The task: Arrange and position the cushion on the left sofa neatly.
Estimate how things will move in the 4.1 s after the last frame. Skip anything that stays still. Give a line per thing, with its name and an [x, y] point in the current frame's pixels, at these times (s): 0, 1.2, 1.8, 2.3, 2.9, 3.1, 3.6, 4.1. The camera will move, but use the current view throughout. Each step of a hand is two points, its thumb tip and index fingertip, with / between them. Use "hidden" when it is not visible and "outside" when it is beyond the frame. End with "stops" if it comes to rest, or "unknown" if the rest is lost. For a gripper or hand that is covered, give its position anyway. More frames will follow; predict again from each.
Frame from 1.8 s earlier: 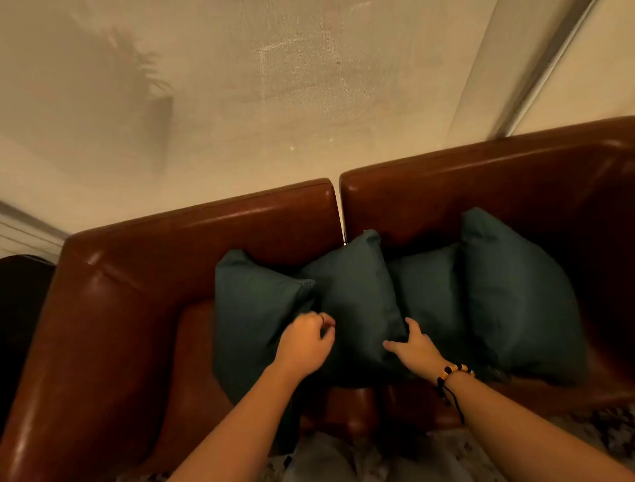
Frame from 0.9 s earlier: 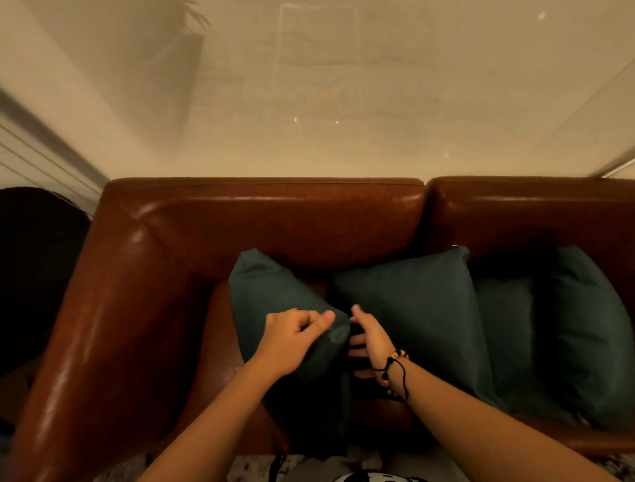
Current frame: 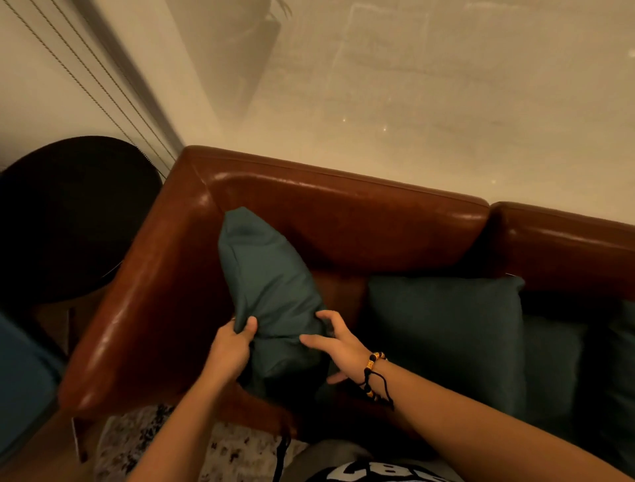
teal cushion: [278, 308] [216, 333] [201, 331] [185, 312] stops
teal cushion with zipper: [446, 338] [446, 338] [446, 338] [427, 343] [416, 342] [406, 333] [364, 318] [359, 269]
left hand: [253, 316]/[256, 315] [200, 315]/[176, 305] [238, 312]/[233, 274] [325, 343]/[324, 337] [329, 335]/[326, 333] [322, 312]/[314, 319] [296, 253]/[306, 272] [308, 222]/[296, 235]
right hand: [303, 336]/[315, 316] [383, 332]/[381, 334] [454, 354]/[476, 347] [466, 336]/[521, 344] [442, 334]/[476, 330] [436, 339]/[467, 324] [430, 319]/[445, 302] [442, 255]/[453, 268]

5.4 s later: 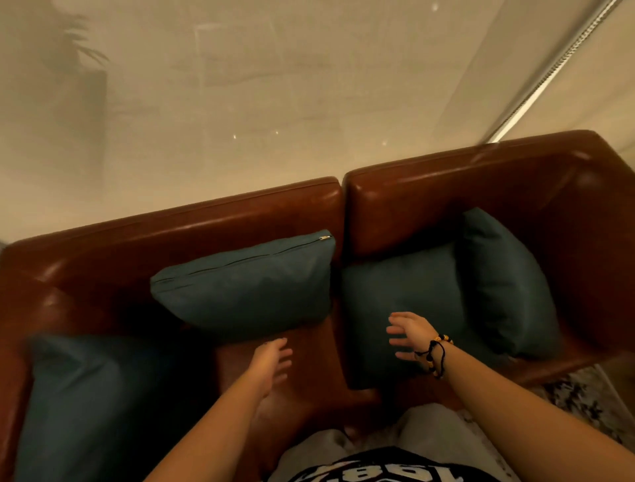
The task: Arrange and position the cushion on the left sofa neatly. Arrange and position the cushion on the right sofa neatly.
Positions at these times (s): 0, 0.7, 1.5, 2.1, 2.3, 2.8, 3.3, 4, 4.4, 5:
smaller teal cushion: [405, 313] [405, 313] [405, 313] [405, 313] [405, 313] [405, 313] [405, 313] [425, 311] [445, 264] [429, 245]
teal cushion: [508, 286] [508, 286] [512, 285] [595, 283] [591, 287] [599, 292] [594, 287] stops
left hand: [284, 343]/[286, 344] [448, 306]/[446, 310] [580, 312]/[539, 314] [573, 309]/[568, 309] [536, 299]/[537, 302] [474, 324]/[475, 329] [385, 334]/[372, 333] [375, 280]/[370, 299] [414, 249]/[414, 261] [428, 267]/[410, 275]
right hand: [390, 320]/[389, 320] [507, 289]/[502, 285] [571, 306]/[571, 308] [623, 279]/outside outside outside [493, 295]/[493, 292] [484, 269]/[474, 277] [524, 233]/[498, 241] [508, 241]/[507, 239]

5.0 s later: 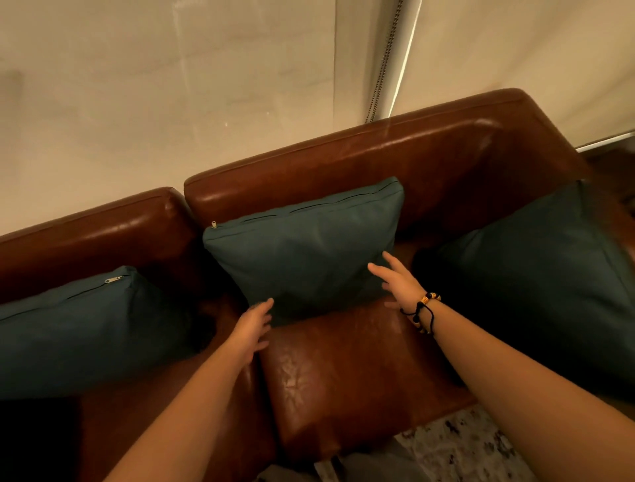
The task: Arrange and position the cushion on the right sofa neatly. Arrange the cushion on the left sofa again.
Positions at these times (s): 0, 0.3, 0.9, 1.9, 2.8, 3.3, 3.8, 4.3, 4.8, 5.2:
teal cushion: [38, 442] [38, 442] [38, 442] [38, 442] [38, 442] outside outside outside outside outside
left hand: [272, 299]/[266, 305] [287, 326]/[296, 335] [204, 374]/[218, 377] outside outside outside outside outside outside outside
right hand: [367, 261]/[383, 251] [369, 287]/[375, 279] [314, 353]/[319, 344] [95, 455]/[115, 430] outside outside outside outside outside outside

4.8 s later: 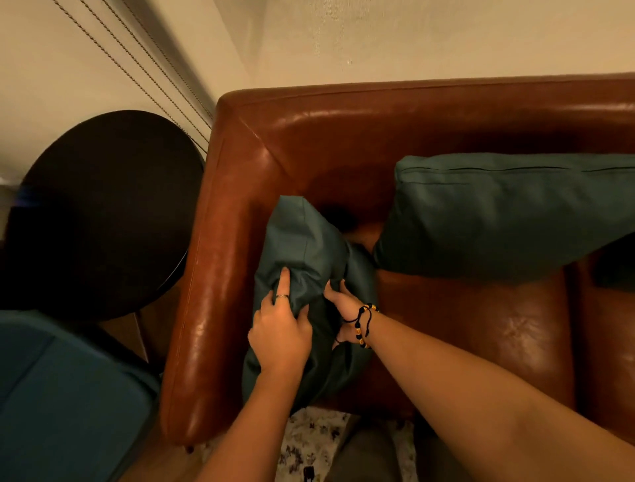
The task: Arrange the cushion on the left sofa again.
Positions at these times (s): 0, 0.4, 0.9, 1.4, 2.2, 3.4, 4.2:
teal cushion with zipper: [496, 216] [496, 216] [496, 216] [496, 216] [496, 216] [504, 189] [510, 182]
left hand: [310, 306]/[282, 267] [297, 307]/[269, 270] [299, 307]/[273, 267] [308, 308]/[280, 269] [411, 246]/[390, 195] [424, 226]/[401, 218] [504, 141]/[427, 140]
right hand: [314, 282]/[338, 279] [317, 276]/[340, 278] [320, 282]/[340, 291] [320, 276]/[343, 286] [613, 249]/[610, 260] [496, 124]/[485, 111] outside

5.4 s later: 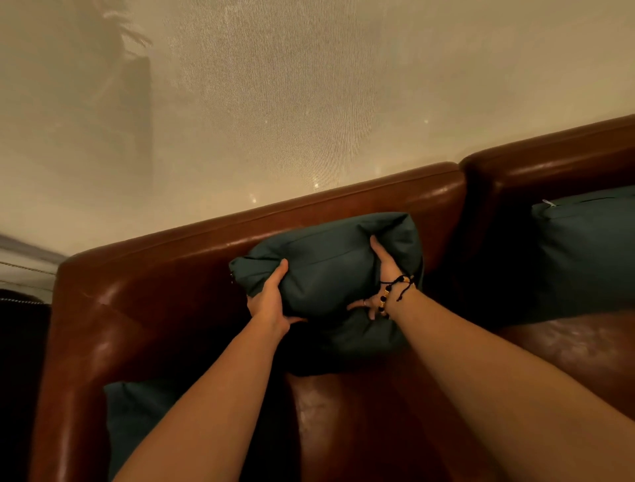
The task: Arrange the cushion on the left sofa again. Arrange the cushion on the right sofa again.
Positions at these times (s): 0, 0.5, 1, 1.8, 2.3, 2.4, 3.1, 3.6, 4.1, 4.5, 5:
teal cushion with zipper: [332, 286] [342, 292] [348, 289] [339, 291] [340, 302] stops
smaller teal cushion: [585, 256] [585, 256] [585, 256] [585, 256] [585, 256] [585, 256] [585, 256] [585, 256] [585, 256] [585, 256] [597, 248]
left hand: [296, 256]/[277, 279] [299, 273]/[267, 290] [295, 283]/[270, 295] [274, 292]/[266, 298] [311, 378]/[315, 377] [324, 390]/[330, 390] outside outside outside outside outside
right hand: [359, 233]/[360, 267] [401, 237]/[414, 249] [413, 241]/[414, 257] [413, 266]/[413, 274] [408, 350]/[406, 347] [415, 370]/[411, 366] outside outside outside outside outside

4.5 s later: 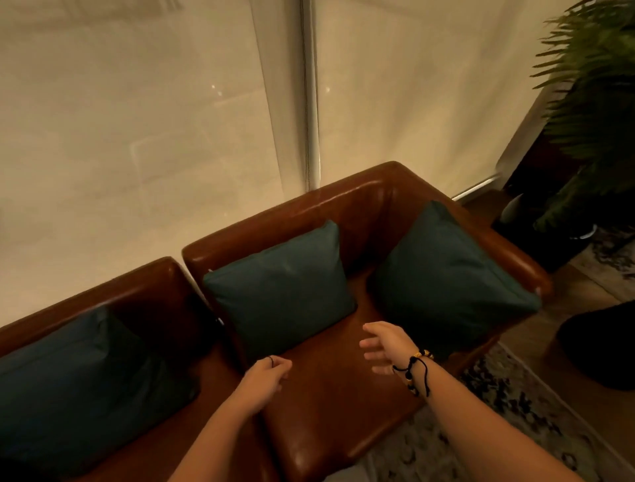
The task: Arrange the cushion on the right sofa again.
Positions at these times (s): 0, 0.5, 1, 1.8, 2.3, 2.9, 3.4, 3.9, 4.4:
smaller teal cushion: [282, 293] [287, 285] [284, 289] [286, 277] [289, 271] [288, 274] [287, 273] [287, 266] [291, 273]
left hand: [291, 357]/[293, 364] [297, 262]/[270, 244] [278, 274]/[277, 267] [241, 259]/[219, 266] [249, 254]/[226, 277] [256, 244]/[231, 280] [253, 240]/[233, 275] [226, 250]/[217, 270] [278, 233]/[257, 228]
right hand: [364, 324]/[362, 327] [357, 283]/[354, 285] [359, 276]/[370, 285] [313, 229]/[343, 236] [300, 225]/[327, 220] [289, 225]/[327, 241] [295, 229]/[322, 242] [315, 209]/[322, 218] [297, 270]/[326, 289]

